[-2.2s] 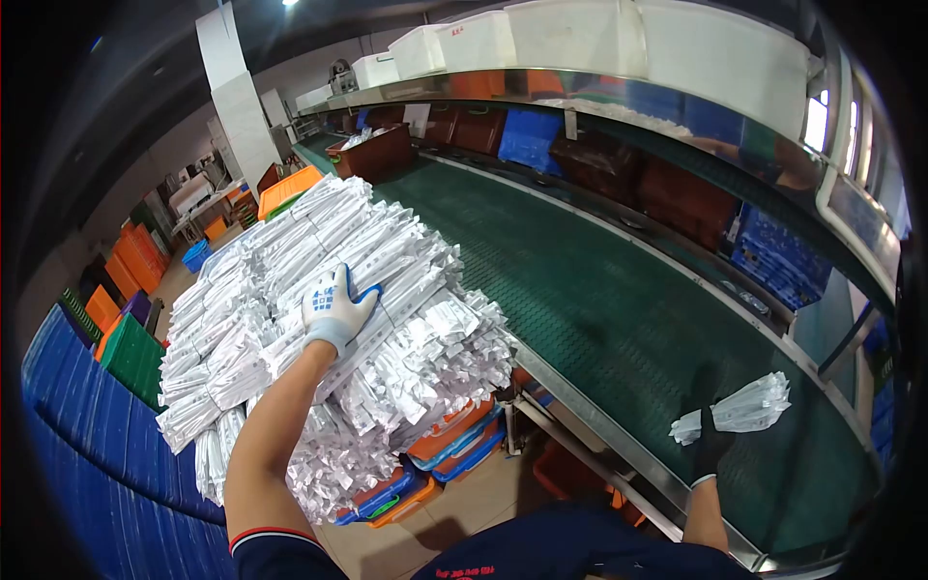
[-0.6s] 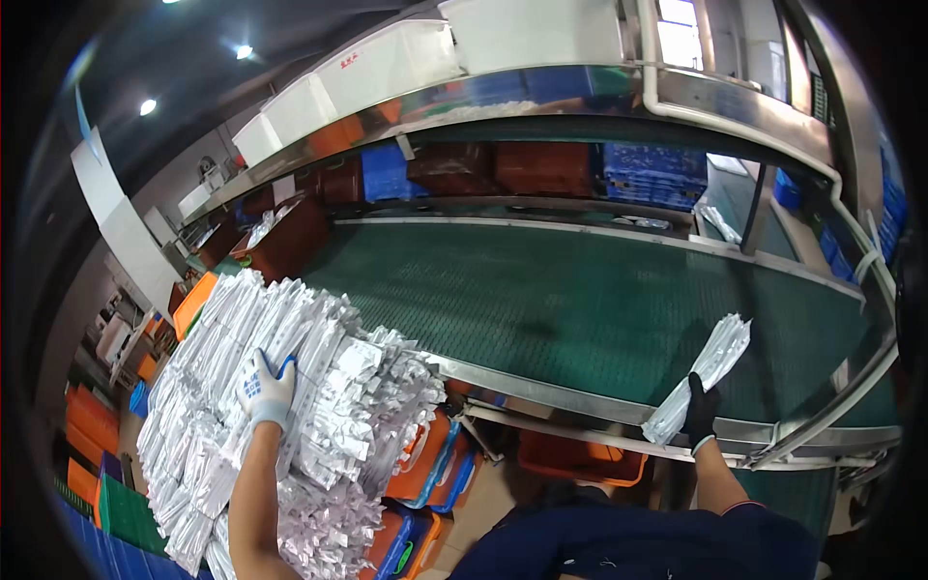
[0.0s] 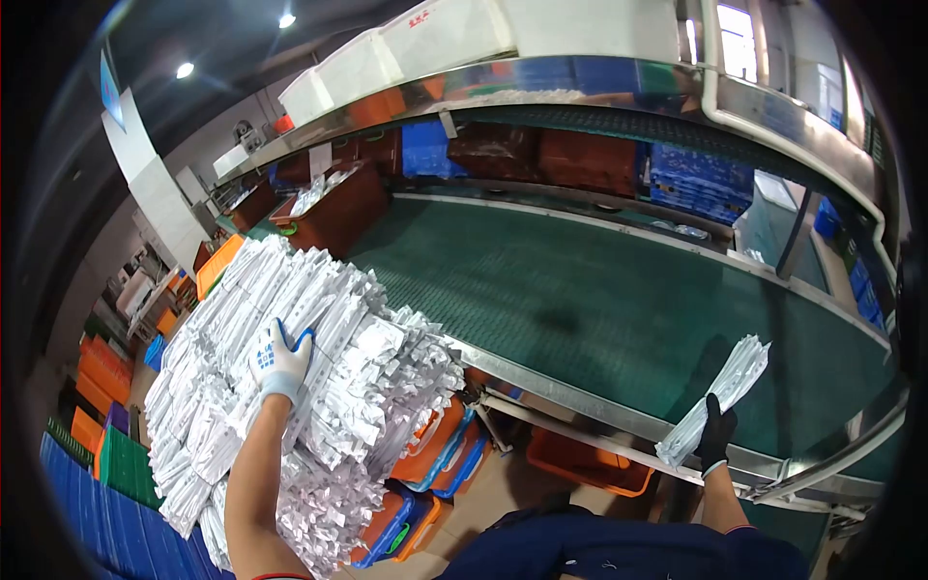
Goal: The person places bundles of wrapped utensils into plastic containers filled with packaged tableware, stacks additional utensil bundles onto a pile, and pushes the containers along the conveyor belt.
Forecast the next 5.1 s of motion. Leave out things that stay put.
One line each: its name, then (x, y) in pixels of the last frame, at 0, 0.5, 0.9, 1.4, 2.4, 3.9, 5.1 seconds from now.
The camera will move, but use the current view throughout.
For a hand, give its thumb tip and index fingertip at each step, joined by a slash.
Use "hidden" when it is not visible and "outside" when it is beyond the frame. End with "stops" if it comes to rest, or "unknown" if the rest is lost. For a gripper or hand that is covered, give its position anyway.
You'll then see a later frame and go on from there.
bundle of white wrapped utensils: (715, 400) (712, 401) (711, 401) (710, 401) (708, 400) (705, 399) (596, 233)
brown crate of packaged tableware: (334, 207) (334, 207) (334, 207) (334, 207) (334, 207) (334, 207) (503, 218)
right hand: (711, 397)/(710, 399) (709, 397)/(710, 397) (711, 396)/(709, 396) (710, 394)/(709, 395) (711, 391)/(709, 391) (708, 392)/(709, 391) (592, 192)/(586, 190)

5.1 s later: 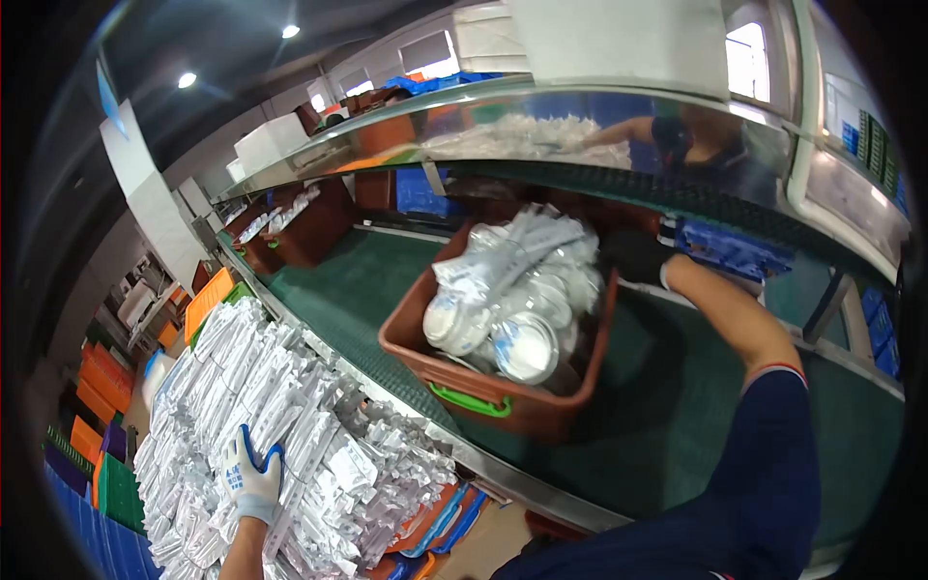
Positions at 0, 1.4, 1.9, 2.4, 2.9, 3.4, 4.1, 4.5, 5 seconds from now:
brown crate of packaged tableware: (500, 326) (574, 471) (587, 475) (586, 466) (573, 456) stops
left hand: (276, 456)/(243, 430) (276, 453)/(243, 428) (274, 456)/(239, 430) (261, 425)/(232, 401) (255, 394)/(237, 374) (277, 381)/(256, 361) (287, 372)/(267, 354) stops
right hand: (615, 267)/(607, 263) (599, 496)/(607, 478) (567, 505)/(592, 495) (635, 492)/(649, 479) (436, 444)/(422, 431) (442, 412)/(439, 403) (437, 392)/(437, 386) (440, 395)/(440, 388) (440, 372)/(439, 364)

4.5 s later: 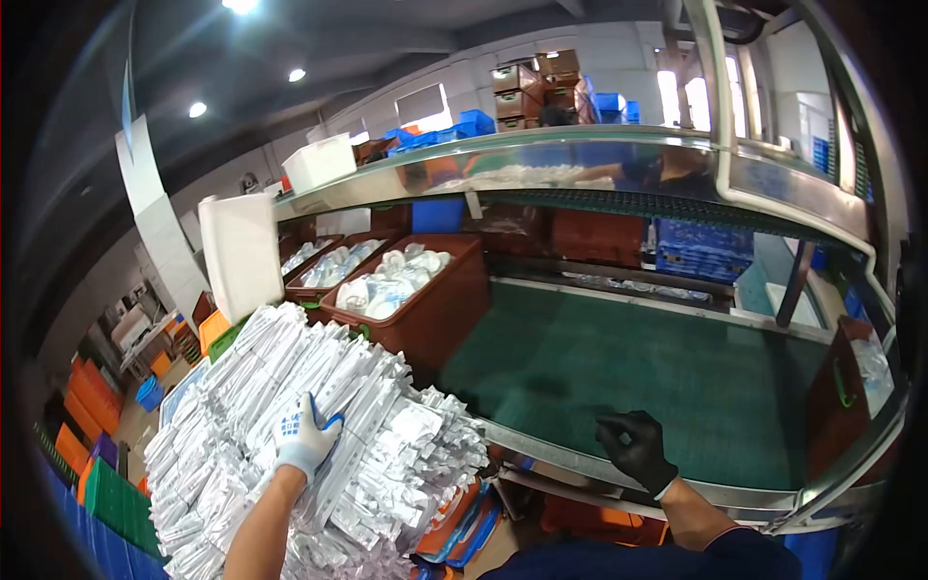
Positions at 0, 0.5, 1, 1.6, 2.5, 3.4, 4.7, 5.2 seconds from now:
bundle of white wrapped utensils: (331, 391) (318, 393) (398, 309) (603, 258) (691, 335) (691, 335) hidden hidden
brown crate of packaged tableware: (413, 297) (413, 297) (413, 297) (584, 308) (697, 381) (700, 371) stops
bundle of white wrapped utensils: hidden hidden hidden hidden (346, 397) (301, 382) (529, 289) (529, 289)
brown crate of packaged tableware: (336, 271) (336, 271) (336, 271) (336, 271) (336, 271) (459, 333) (507, 307) (516, 308)
brown crate of packaged tableware: (300, 261) (300, 261) (300, 261) (300, 261) (300, 261) (300, 261) (300, 261) (444, 293)
left hand: (336, 424)/(301, 398) (340, 431)/(309, 390) (399, 345)/(373, 306) (620, 371)/(609, 317) (365, 400)/(348, 369) (305, 417)/(296, 394) (475, 331)/(492, 292) (434, 355)/(441, 316)
right hand: (600, 432)/(601, 422) (604, 400)/(604, 390) (607, 303)/(602, 294) (651, 294)/(647, 289) (781, 414)/(777, 405) (575, 401)/(604, 380) (561, 418)/(586, 407) (538, 399)/(571, 403)

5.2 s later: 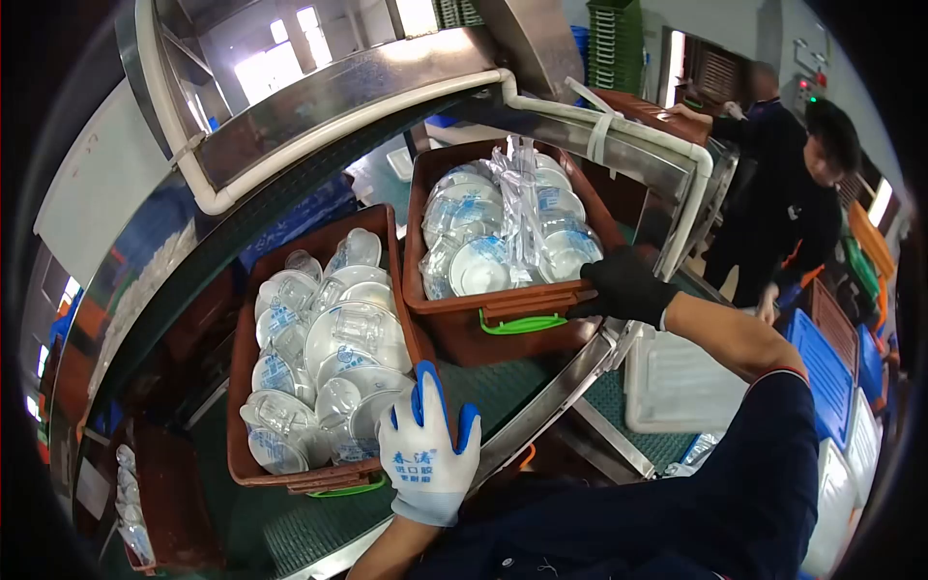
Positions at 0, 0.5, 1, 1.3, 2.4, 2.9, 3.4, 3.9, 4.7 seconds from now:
brown crate of packaged tableware: (326, 362) (328, 372) (304, 369) (271, 434) hidden outside hidden hidden hidden
bundle of white wrapped utensils: hidden hidden hidden hidden hidden (192, 455) (120, 521) hidden hidden
brown crate of packaged tableware: (157, 500) (157, 500) (157, 500) (157, 500) (157, 500) (157, 500) (118, 538) (164, 502) (167, 500)
left hand: (466, 416)/(422, 365) (478, 386)/(468, 346) (426, 471)/(418, 433) (296, 530)/(249, 494) unknown
right hand: (575, 318)/(598, 288) (534, 330)/(551, 309) (428, 440)/(385, 406) (374, 487)/(358, 470) unknown

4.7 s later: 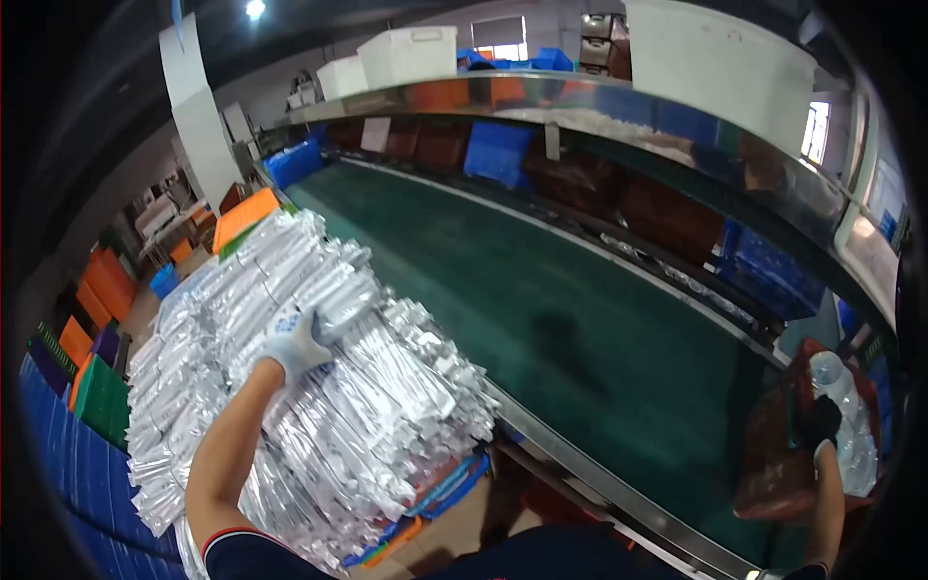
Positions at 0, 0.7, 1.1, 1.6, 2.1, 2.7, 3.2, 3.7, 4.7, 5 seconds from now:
brown crate of packaged tableware: (812, 432) (827, 482) (811, 467) (794, 460) (826, 488) (858, 498) stops
bundle of white wrapped utensils: (326, 316) (395, 296) (747, 344) (854, 437) (865, 439) hidden hidden hidden hidden hidden
left hand: (333, 359)/(314, 309) (364, 342)/(358, 299) (717, 372)/(747, 313) (857, 446)/(873, 419) (699, 376)/(698, 340) (325, 328)/(310, 293) (324, 345)/(308, 309) (326, 345)/(308, 304) (583, 449)/(605, 394) outside/(720, 566)
right hand: (803, 406)/(816, 409) (832, 472)/(838, 473) (815, 487)/(818, 485) (795, 454)/(798, 454) (831, 476)/(840, 479) (657, 496)/(673, 474) (643, 500)/(660, 480) (644, 497)/(661, 478) (659, 512)/(678, 503) outside

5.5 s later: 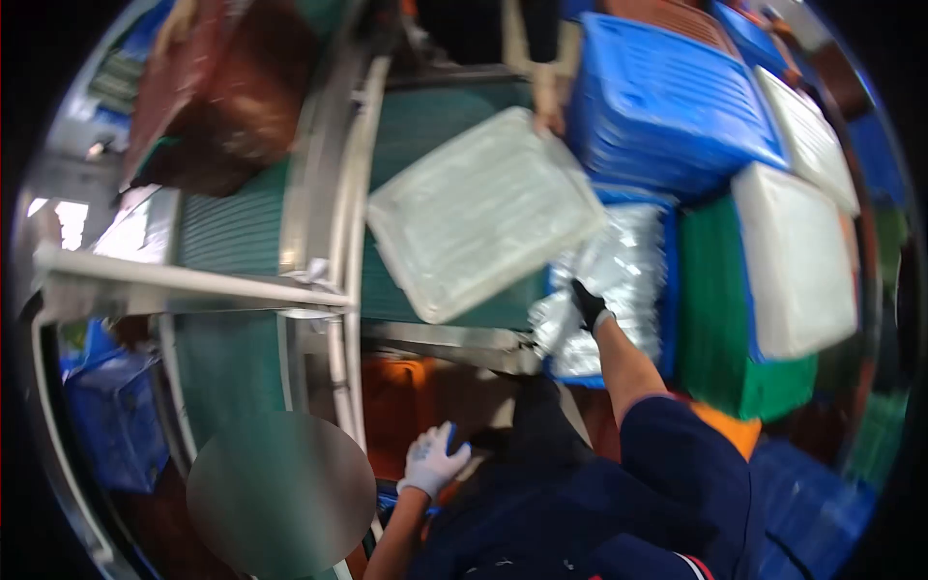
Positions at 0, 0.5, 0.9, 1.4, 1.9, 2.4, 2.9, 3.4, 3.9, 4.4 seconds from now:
bundle of white wrapped utensils: (568, 304) (583, 322) (416, 371) outside outside outside outside outside stops
left hand: (468, 448)/(451, 428) (430, 470)/(417, 458) (397, 515)/(382, 501) outside outside outside outside outside stops
right hand: (575, 281)/(585, 294) (581, 313)/(577, 304) (469, 403)/(449, 367) outside (307, 522)/(280, 521) (305, 505)/(278, 492) stops

